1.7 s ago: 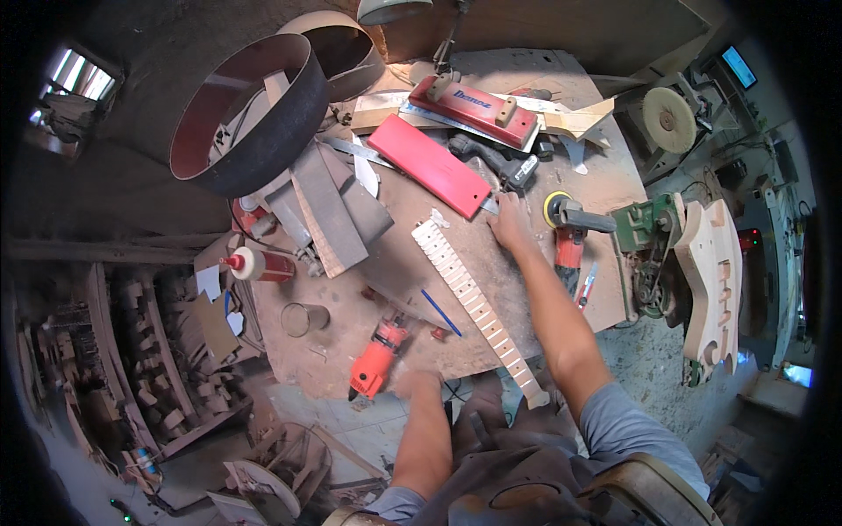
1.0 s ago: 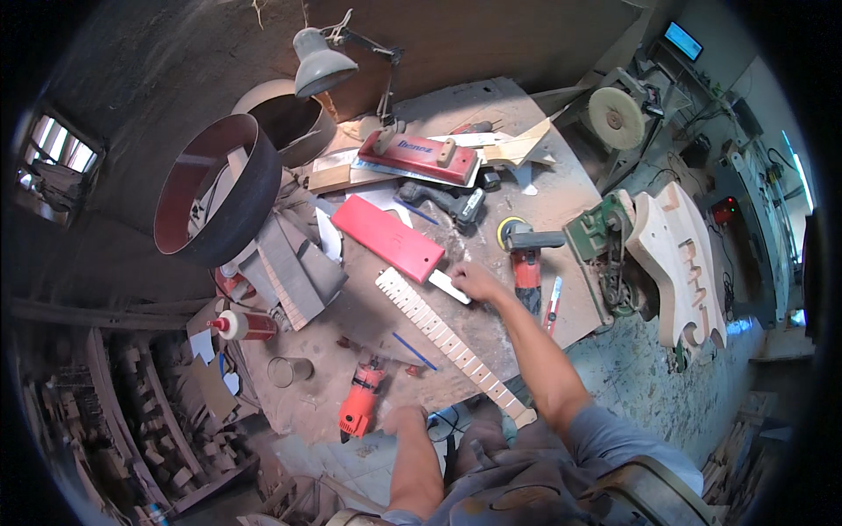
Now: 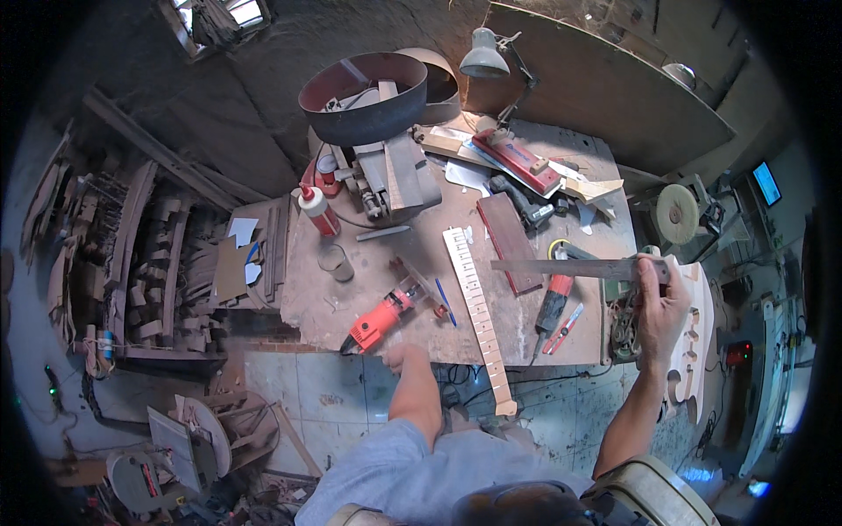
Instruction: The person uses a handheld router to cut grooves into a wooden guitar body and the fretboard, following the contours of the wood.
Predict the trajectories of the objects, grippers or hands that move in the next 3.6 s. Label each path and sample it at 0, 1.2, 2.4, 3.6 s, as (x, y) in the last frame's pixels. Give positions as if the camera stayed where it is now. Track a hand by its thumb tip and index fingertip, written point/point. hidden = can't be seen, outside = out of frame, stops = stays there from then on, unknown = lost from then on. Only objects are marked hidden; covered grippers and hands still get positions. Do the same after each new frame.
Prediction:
long steel ruler: (579, 268) (774, 352) (773, 382) (772, 386)
left hand: (408, 359)/(399, 362) (404, 338)/(394, 335) (388, 353)/(380, 357) (384, 359)/(380, 360)

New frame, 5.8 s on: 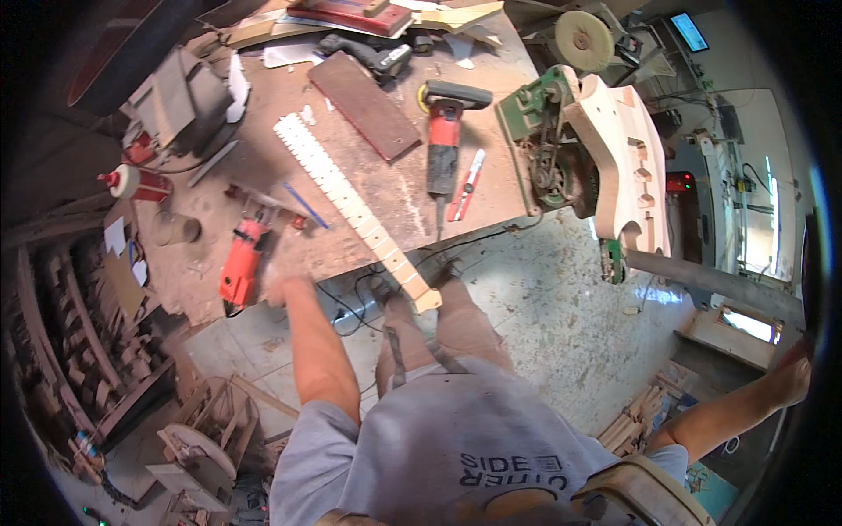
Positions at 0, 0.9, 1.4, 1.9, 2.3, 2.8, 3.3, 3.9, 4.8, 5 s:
long steel ruler: hidden (341, 141) (361, 169) stops
orange handheld router: (245, 256) (245, 256) (251, 261) (259, 308) (433, 390) (629, 384) (690, 352) (740, 272) (708, 223) (704, 217)
left hand: (299, 280)/(292, 286) (311, 282)/(304, 287) (286, 281)/(294, 286) (294, 271)/(287, 275) (326, 313)/(305, 311) (486, 363)/(476, 350) (672, 399)/(653, 396) (641, 334)/(632, 328) (606, 233)/(615, 200) (618, 233)/(625, 208)

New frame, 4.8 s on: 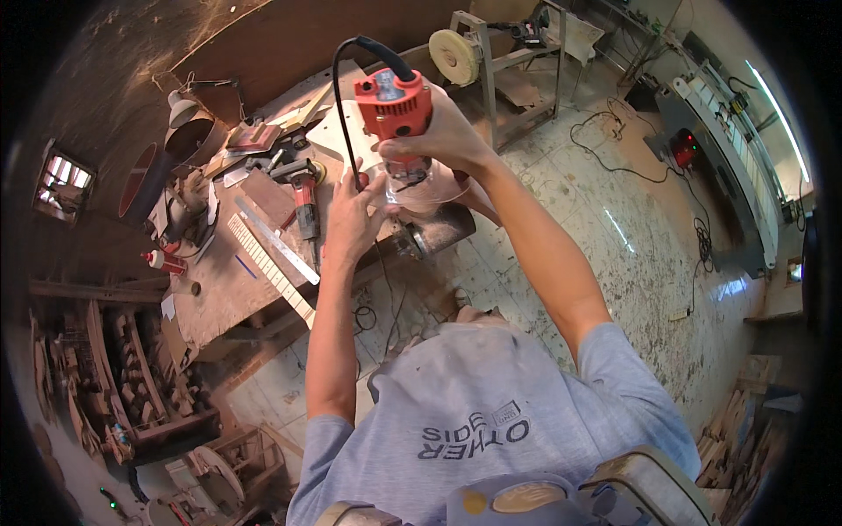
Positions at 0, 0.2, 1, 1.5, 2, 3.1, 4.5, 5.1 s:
left hand: (396, 211)/(384, 178) (393, 204)/(382, 179) (420, 189)/(399, 195) (446, 205)/(429, 215) (409, 206)/(388, 156) (411, 218)/(393, 160) (411, 197)/(396, 161) (362, 103)/(353, 71)
right hand: (382, 152)/(386, 95) (383, 159)/(385, 115) (380, 148)/(386, 118) (378, 146)/(385, 115) (378, 148)/(384, 120) (379, 150)/(386, 118) (384, 150)/(390, 127) (388, 154)/(391, 129)

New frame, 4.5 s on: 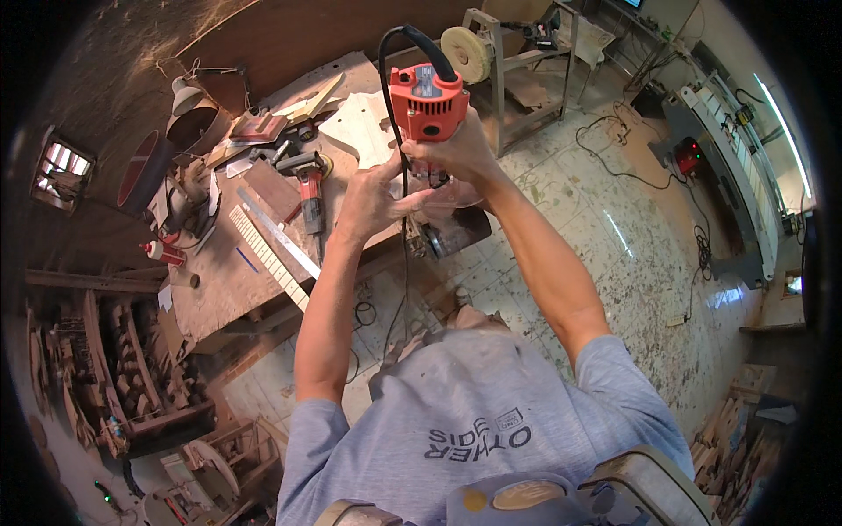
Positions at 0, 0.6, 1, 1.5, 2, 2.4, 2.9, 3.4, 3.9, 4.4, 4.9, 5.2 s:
left hand: (428, 197)/(414, 160) (390, 99)/(382, 64) (381, 72)/(376, 65) (391, 74)/(380, 58) (392, 185)/(387, 162) (388, 187)/(391, 163) (369, 162)/(369, 135) (416, 118)/(387, 121) (444, 194)/(424, 198) (442, 203)/(436, 200) (443, 202)/(437, 198) (449, 200)/(441, 203)
right hand: (405, 148)/(411, 124) (408, 152)/(412, 127) (402, 153)/(403, 128) (408, 151)/(410, 133) (411, 157)/(416, 138) (414, 161)/(422, 146) (408, 155)/(415, 132) (407, 152)/(413, 121) (411, 154)/(414, 134) (409, 157)/(414, 139) stops

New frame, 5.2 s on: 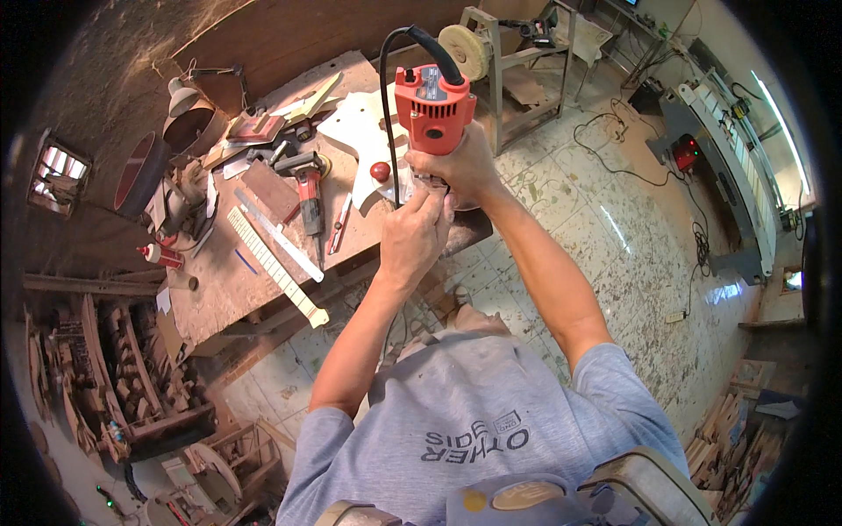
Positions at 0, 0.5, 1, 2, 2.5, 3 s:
left hand: (450, 200)/(443, 203) (448, 202)/(444, 198) (409, 198)/(397, 193) (374, 179)/(366, 147) (434, 203)/(410, 149) (408, 195)/(387, 147)

